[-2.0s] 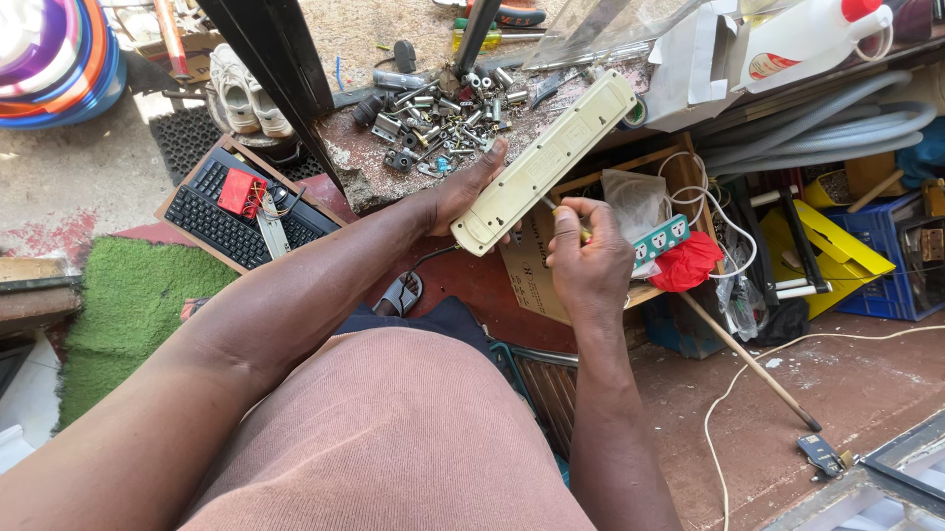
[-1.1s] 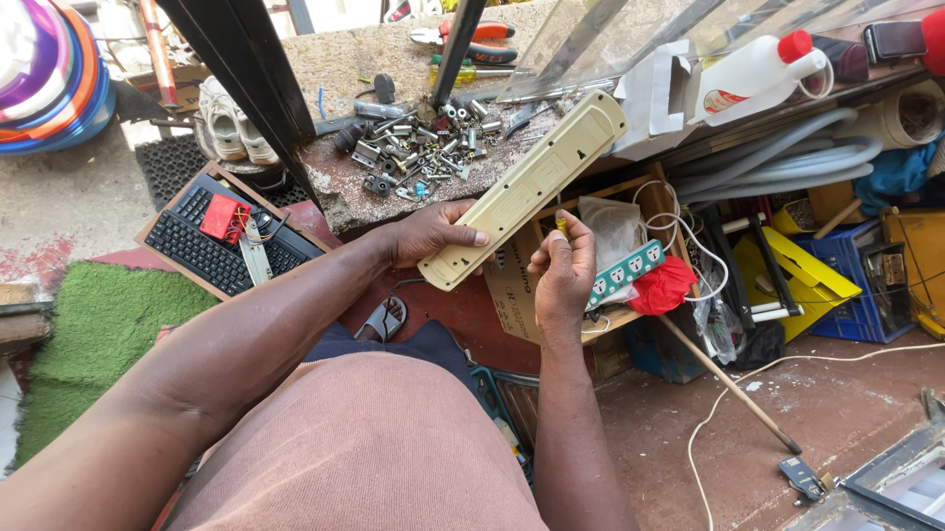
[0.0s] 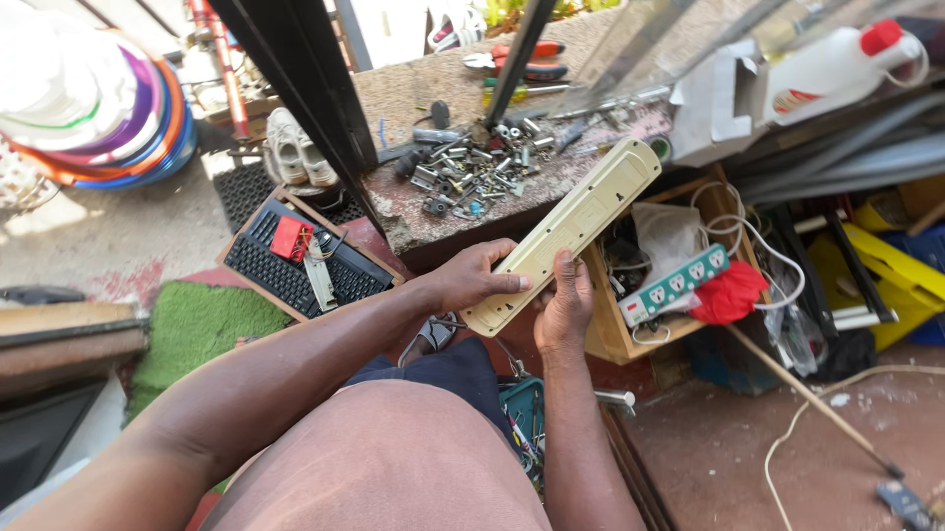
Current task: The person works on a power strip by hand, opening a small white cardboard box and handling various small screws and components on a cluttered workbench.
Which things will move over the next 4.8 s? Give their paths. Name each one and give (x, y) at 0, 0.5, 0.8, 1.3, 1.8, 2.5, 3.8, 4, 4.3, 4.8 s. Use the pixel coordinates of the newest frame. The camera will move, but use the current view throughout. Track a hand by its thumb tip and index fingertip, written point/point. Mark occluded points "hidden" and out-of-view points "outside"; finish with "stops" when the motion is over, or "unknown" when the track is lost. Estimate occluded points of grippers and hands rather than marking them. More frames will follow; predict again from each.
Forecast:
cream power strip: (561, 237) (584, 368) (534, 446) (504, 464) (513, 482) hidden hidden hidden hidden hidden
small yellow-handled screwdriver: hidden (578, 386) (563, 397) (544, 412) (528, 423) (533, 232) (512, 161) (518, 159) (534, 153) (544, 148)
left hand: (529, 285)/(530, 269) (484, 368)/(516, 325) (430, 394)/(464, 365) (382, 365)/(407, 342) (396, 346)/(421, 325) (490, 268)/(499, 252) (480, 170)/(472, 165) (483, 168)/(473, 165) (477, 170)/(466, 168) (475, 174)/(468, 170)
right hand: (570, 256)/(556, 248) (573, 376)/(573, 357) (536, 453)/(539, 439) (512, 459)/(503, 458) (531, 422)/(530, 413) (520, 225)/(528, 209) (504, 163)/(501, 149) (508, 159)/(507, 150) (521, 153)/(520, 141) (530, 147)/(535, 147)

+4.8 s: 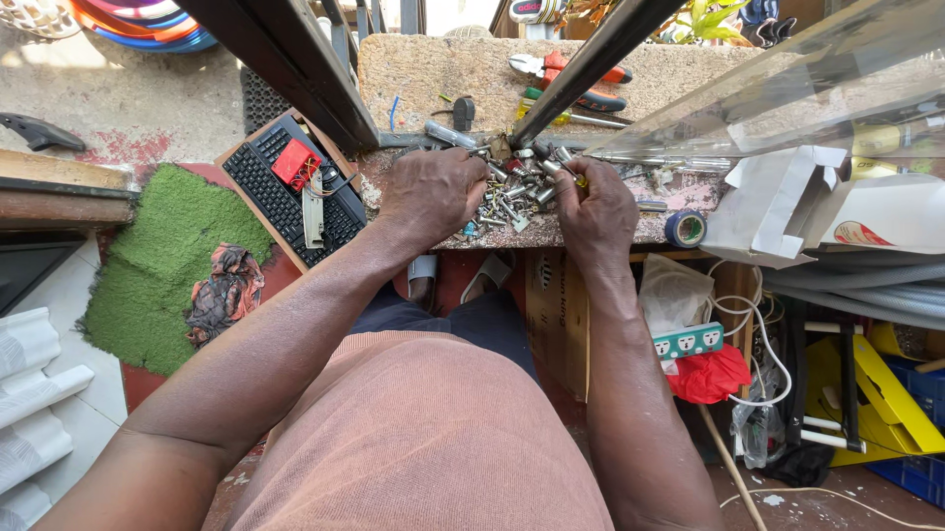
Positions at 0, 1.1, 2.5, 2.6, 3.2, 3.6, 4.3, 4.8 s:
small yellow-handled screwdriver: (577, 180) (553, 191) (528, 176) (523, 174) (550, 202) (569, 198) (566, 202) (572, 208)
small tan component: (499, 148) (499, 148) (500, 150) (500, 147) (507, 164) (516, 178) (512, 174) (530, 179)
left hand: (486, 187)/(480, 178) (492, 194)/(487, 177) (471, 180)/(467, 167) (469, 179)/(466, 164) (490, 176)/(494, 151) (501, 180)/(507, 182) (494, 172)/(506, 170) (515, 184)/(514, 181)
right hand: (562, 173)/(569, 174) (543, 187)/(547, 159) (506, 162)/(518, 156) (498, 157)/(516, 155) (518, 180)/(527, 169) (533, 186)/(529, 164) (523, 198)/(534, 164) (532, 196)/(537, 174)

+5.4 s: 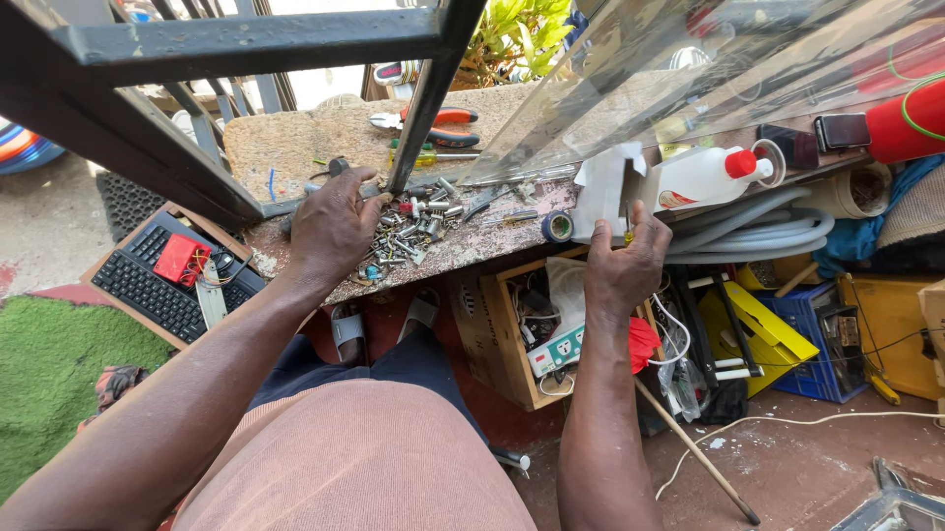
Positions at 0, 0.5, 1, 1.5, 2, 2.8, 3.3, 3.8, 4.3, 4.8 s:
small yellow-handled screwdriver: (628, 235) (642, 246) (437, 304) (459, 276) (473, 259) (482, 244) stops
small white cardboard box: (614, 193) (634, 189) (399, 227) (348, 258) (356, 332) (352, 340) (312, 351) (311, 336) (340, 340) (334, 334)
small tan component: (369, 190) (381, 200) (385, 208) (389, 217) (389, 217) (389, 217) (389, 217) (389, 217) hidden hidden
left hand: (380, 201)/(372, 176) (379, 211)/(375, 182) (338, 194)/(395, 190) (292, 222)/(364, 218) (294, 308)/(347, 277) (298, 304)/(350, 289) (280, 301)/(336, 290) (253, 298)/(312, 270) (284, 289)/(342, 272) (282, 284)/(337, 268)
right hand: (606, 221)/(641, 204) (624, 222)/(635, 210) (398, 281)/(405, 260) (461, 199)/(455, 193) (477, 257)/(465, 249) (384, 329)/(390, 283) (356, 314)/(361, 302) (349, 303)/(347, 290) (339, 253)/(332, 232) (327, 279)/(316, 263)

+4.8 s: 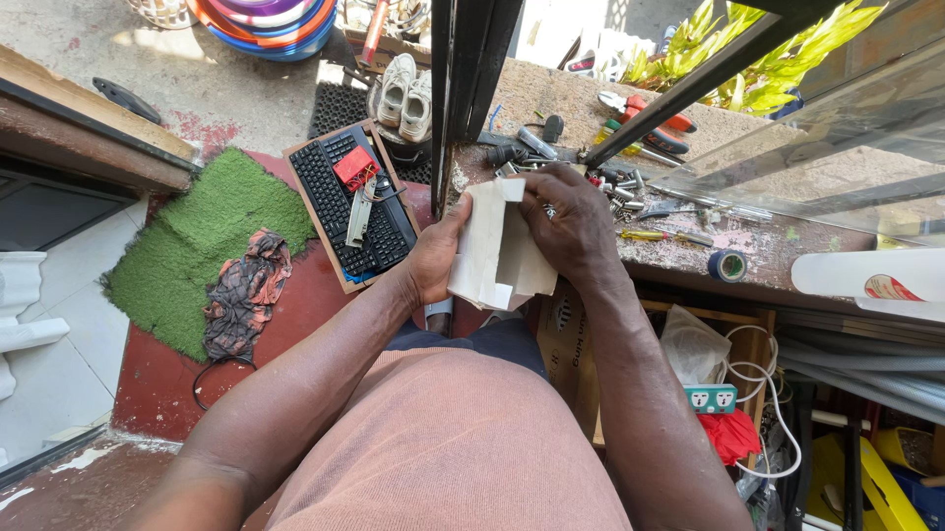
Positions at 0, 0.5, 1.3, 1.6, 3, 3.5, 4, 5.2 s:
small white cardboard box: (502, 245) (493, 217) (498, 215) (498, 210) (465, 187) (474, 197) (444, 214) (465, 238)
left hand: (463, 194)/(506, 205) (448, 179)/(503, 187) (453, 181)/(482, 174) (478, 189)/(475, 181) (413, 174)/(421, 156) (418, 170)/(446, 160) (392, 175)/(443, 175) (433, 178)/(482, 184)
right hand: (517, 197)/(513, 181) (522, 260)/(514, 249) (519, 244)/(528, 222) (500, 258)/(504, 214) (448, 248)/(465, 228) (460, 254)/(470, 225) (522, 175)/(529, 161) (467, 196)/(464, 190)

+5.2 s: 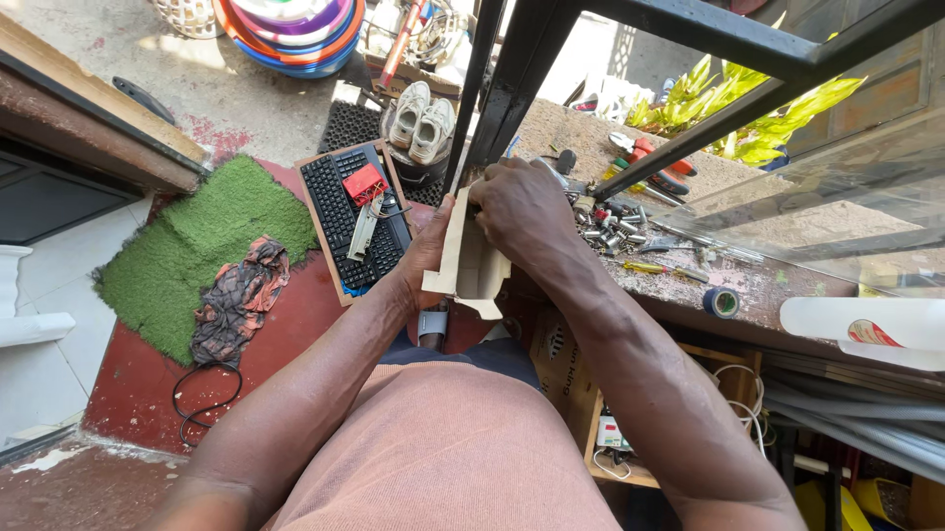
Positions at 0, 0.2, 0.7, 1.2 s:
right hand: (477, 213)/(474, 207) (478, 183)/(488, 202) (489, 201)/(481, 212) (487, 224)/(488, 224)

